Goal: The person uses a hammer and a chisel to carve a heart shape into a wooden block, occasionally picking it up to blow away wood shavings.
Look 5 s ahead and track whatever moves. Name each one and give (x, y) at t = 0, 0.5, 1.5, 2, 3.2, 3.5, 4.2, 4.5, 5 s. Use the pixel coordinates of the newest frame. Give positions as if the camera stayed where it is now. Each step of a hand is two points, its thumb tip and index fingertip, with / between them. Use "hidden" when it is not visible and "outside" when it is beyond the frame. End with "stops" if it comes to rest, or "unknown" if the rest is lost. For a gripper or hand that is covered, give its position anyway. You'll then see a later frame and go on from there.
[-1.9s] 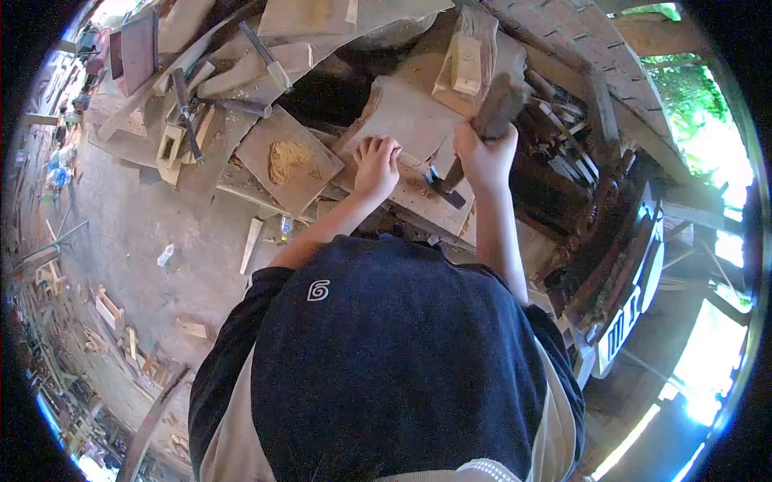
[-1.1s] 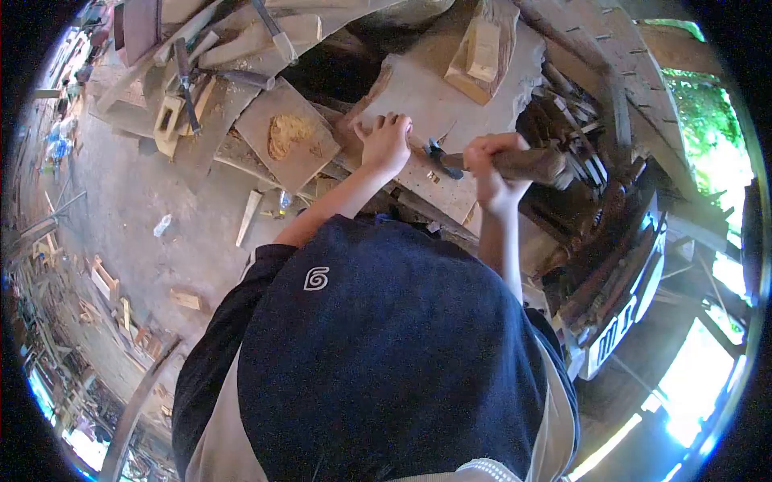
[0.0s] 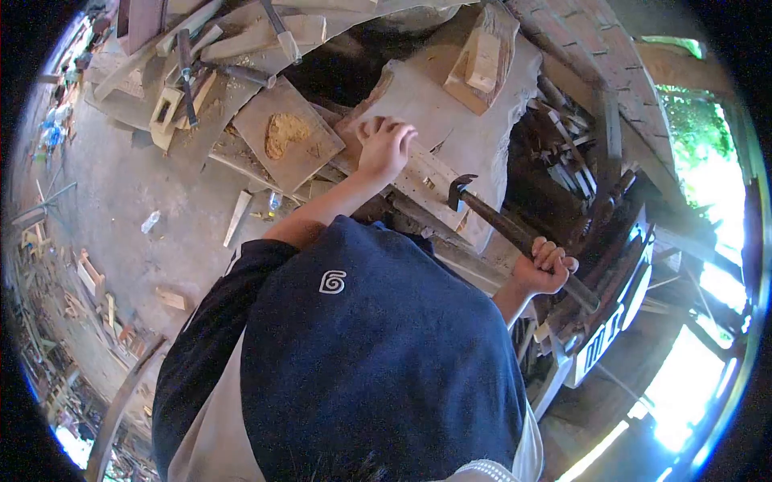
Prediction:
claw hammer with wooden handle: (513, 233) (515, 225) (438, 115) (481, 191) (489, 217) (480, 207) (460, 209) (464, 245) (444, 233)
left hand: (404, 137)/(404, 132) (427, 171)/(431, 166) (388, 124)/(385, 126) (395, 131)/(385, 124) (387, 96)/(388, 97) (159, 111)/(159, 106) (286, 120)/(269, 93) (397, 197)/(421, 132) (397, 202)/(425, 139)
right hand: (560, 258)/(560, 267) (559, 237)/(564, 244) (426, 68)/(430, 78) (498, 197)/(513, 202) (509, 234)/(518, 240) (514, 229)/(521, 236) (482, 237)/(487, 244) (475, 273)/(476, 279) (413, 287)/(425, 271)

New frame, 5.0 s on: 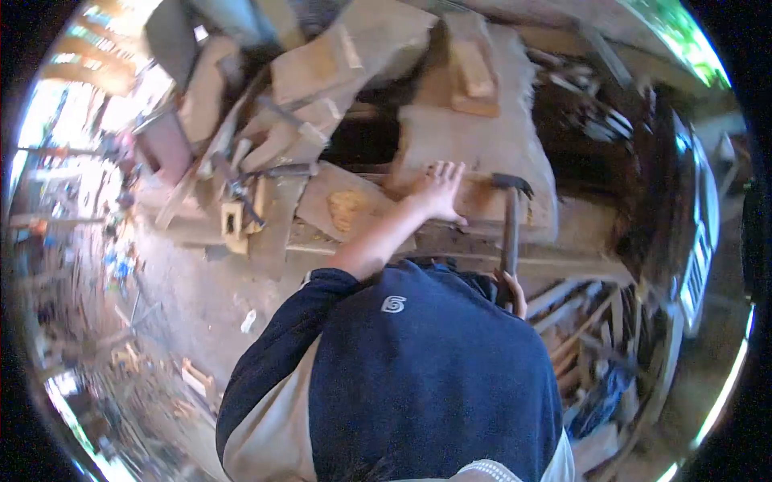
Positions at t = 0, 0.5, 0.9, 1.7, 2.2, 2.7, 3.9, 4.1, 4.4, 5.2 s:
claw hammer with wooden handle: (510, 235) (509, 200) (547, 211) (543, 209) (542, 209) (536, 223) (475, 276) (475, 274) (471, 280) (465, 311)
rectangular pale wooden block: (476, 202) (477, 193) (379, 79) (309, 60) (309, 60) (309, 60) hidden hidden hidden hidden
narrow chisel with dark handle: (287, 170) (287, 170) (287, 170) (287, 173) (287, 175) (242, 181) (364, 240) (368, 253) (373, 252) (374, 244)
left hand: (462, 226)/(460, 162) (463, 223)/(455, 169) (367, 118)/(334, 76) (268, 135)/(249, 125) (295, 184)/(290, 166) (231, 194)/(234, 189) (396, 268)/(397, 258) (396, 291)/(400, 277) (400, 288)/(401, 264) (405, 268)/(401, 252)
right hand: (502, 293)/(508, 275) (519, 239)/(508, 241) (517, 253)/(529, 238) (522, 240)/(525, 236) (521, 243)/(521, 243) (520, 244)/(521, 241) (455, 296)/(461, 290) (452, 291)/(466, 282) (451, 294)/(466, 285) (432, 330)/(436, 330)

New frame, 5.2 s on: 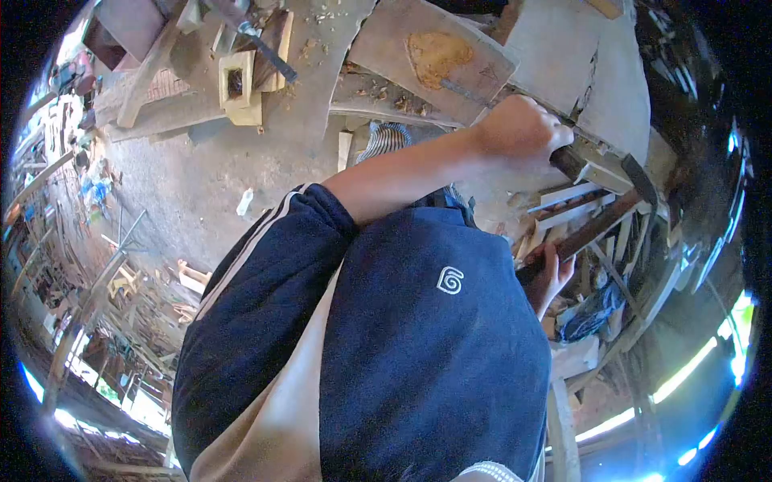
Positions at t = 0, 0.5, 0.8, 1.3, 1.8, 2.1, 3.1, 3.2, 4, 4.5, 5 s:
claw hammer with wooden handle: (594, 229) (584, 248) (604, 296) (603, 279) (602, 248) (618, 249) (624, 281) (625, 274) (614, 225) (626, 223) (657, 223)
narrow chisel with dark handle: (507, 120) (508, 96) (517, 94) (524, 87) (527, 78) (526, 78) (532, 80) (532, 82) (531, 68) (527, 68) (529, 57)
left hand: (557, 166)/(553, 143) (550, 141)/(554, 128) (562, 139)/(562, 118) (568, 130)/(568, 110) (575, 118)/(567, 100) (570, 117)/(566, 99) (577, 116)/(577, 99) (577, 123)/(576, 103) (573, 101)/(580, 85) (569, 109)/(576, 93) (576, 90)/(580, 74)
right hand: (552, 242)/(555, 241) (525, 271)/(550, 262) (524, 271)/(545, 266) (564, 283)/(550, 274) (593, 253)/(569, 251) (606, 257)/(587, 261) (613, 269)/(600, 267) (614, 265)/(601, 262) (592, 248)/(594, 233) (612, 238)/(599, 238) (618, 202)/(604, 211)

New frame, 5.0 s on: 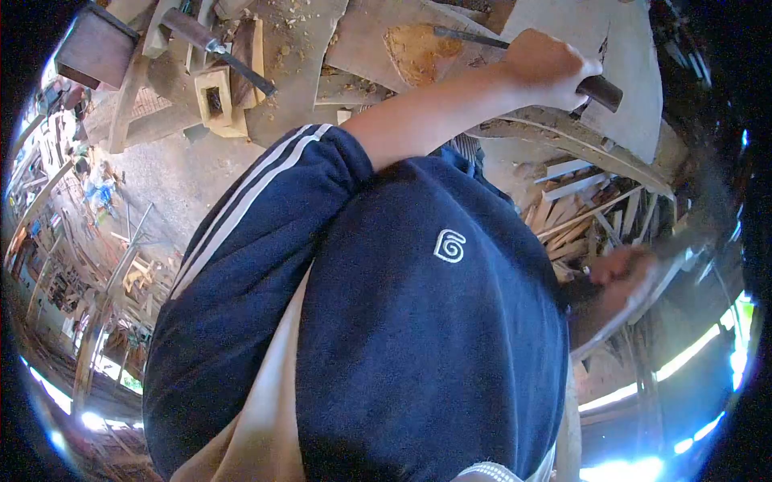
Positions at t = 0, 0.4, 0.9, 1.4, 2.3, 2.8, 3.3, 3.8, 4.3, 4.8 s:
claw hammer with wooden handle: (651, 255) (661, 238) (626, 157) (643, 157) (661, 195) (655, 196) (608, 145) (631, 152) (632, 160) (647, 193)
narrow chisel with dark handle: (528, 54) (529, 51) (526, 43) (524, 41) (514, 41) (511, 41) (503, 40) (494, 40) (493, 40) (487, 39)
left hand: (581, 96)/(587, 77) (581, 88)/(588, 70) (581, 68)/(579, 53) (576, 61)/(573, 44) (567, 67)/(563, 44) (563, 57)/(558, 38) (555, 58)/(556, 29) (544, 58)/(550, 16) (541, 57)/(549, 16) (537, 59)/(537, 24)
right hand: (613, 227)/(598, 232) (631, 212)/(615, 219) (625, 192)/(613, 203) (628, 178)/(619, 191) (660, 192)/(645, 198) (631, 176)/(623, 188) (604, 164)/(595, 177) (624, 168)/(614, 178) (622, 174)/(612, 183) (607, 171)/(600, 180)

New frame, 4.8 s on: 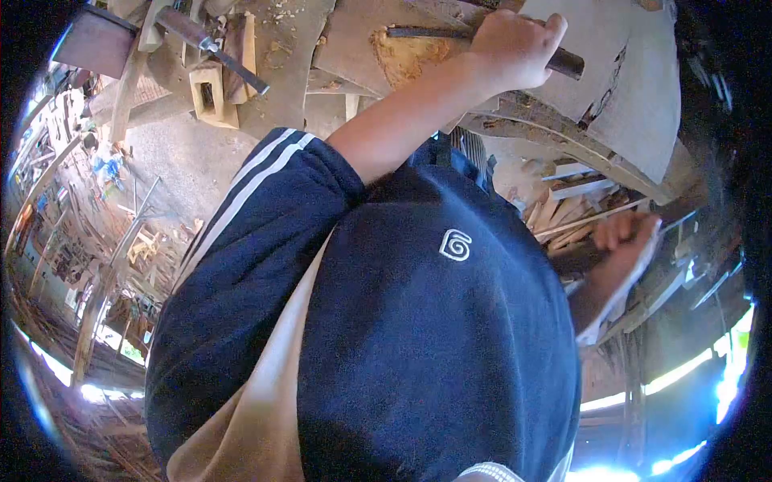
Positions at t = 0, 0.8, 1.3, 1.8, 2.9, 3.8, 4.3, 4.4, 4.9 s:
claw hammer with wooden handle: (645, 223) (618, 182) (597, 184) (573, 156) (578, 148) (578, 143) stops
wooden board with carved heart: (404, 51) (404, 51) (404, 51) (404, 51) (404, 51) (419, 63) stops
narrow chisel with dark handle: (487, 39) (481, 50) (462, 93) (253, 63) (337, 62) (361, 47) (352, 39) (349, 39) (367, 26)
left hand: (541, 64)/(544, 26) (550, 84)/(552, 59) (495, 109)/(505, 83) (206, 49)/(200, 54) (362, 34)/(357, 36) (392, 45)/(367, 42) (377, 40)/(356, 37) (373, 41)/(352, 36) (403, 41)/(373, 8)
right hand: (605, 193)/(597, 202) (604, 200)/(590, 206) (583, 202)/(574, 215) (564, 178)/(559, 191) (573, 163)/(566, 175) (575, 154)/(566, 167) stops

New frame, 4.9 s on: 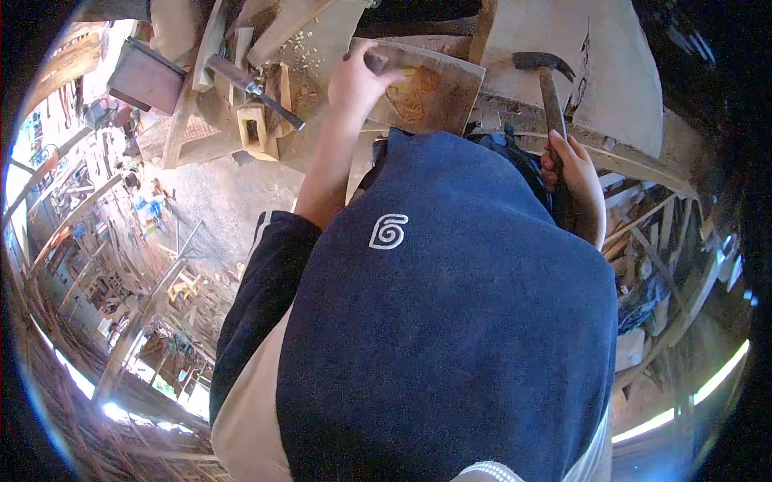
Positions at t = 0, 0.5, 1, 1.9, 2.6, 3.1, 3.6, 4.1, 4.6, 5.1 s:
claw hammer with wooden handle: (555, 120) (552, 123) (554, 125) (557, 128) (553, 123) (552, 124) (518, 76) (523, 74) (533, 96) (518, 74)
wooden board with carved heart: (416, 89) (433, 53) (422, 79) (405, 77) stops
narrow chisel with dark handle: (374, 66) (398, 25) (391, 52) (445, 69) (486, 42) (490, 46) (488, 59) (478, 42) (477, 44) (491, 45)
left hand: (402, 75)/(376, 52) (424, 44)/(408, 18) (398, 65)/(410, 30) (482, 67)/(465, 60) (559, 42)/(543, 23) (566, 58)/(548, 34) (564, 80)/(550, 46) (560, 56)/(538, 25) (554, 48)/(535, 20) (565, 60)/(551, 29)
right hand: (553, 130)/(550, 147) (550, 131)/(547, 147) (551, 135)/(549, 152) (555, 137)/(554, 151) (551, 138)/(553, 150) (549, 135)/(551, 148) (513, 78)/(512, 71) (497, 55)/(502, 48) (521, 75)/(524, 66) (508, 57)/(513, 45)

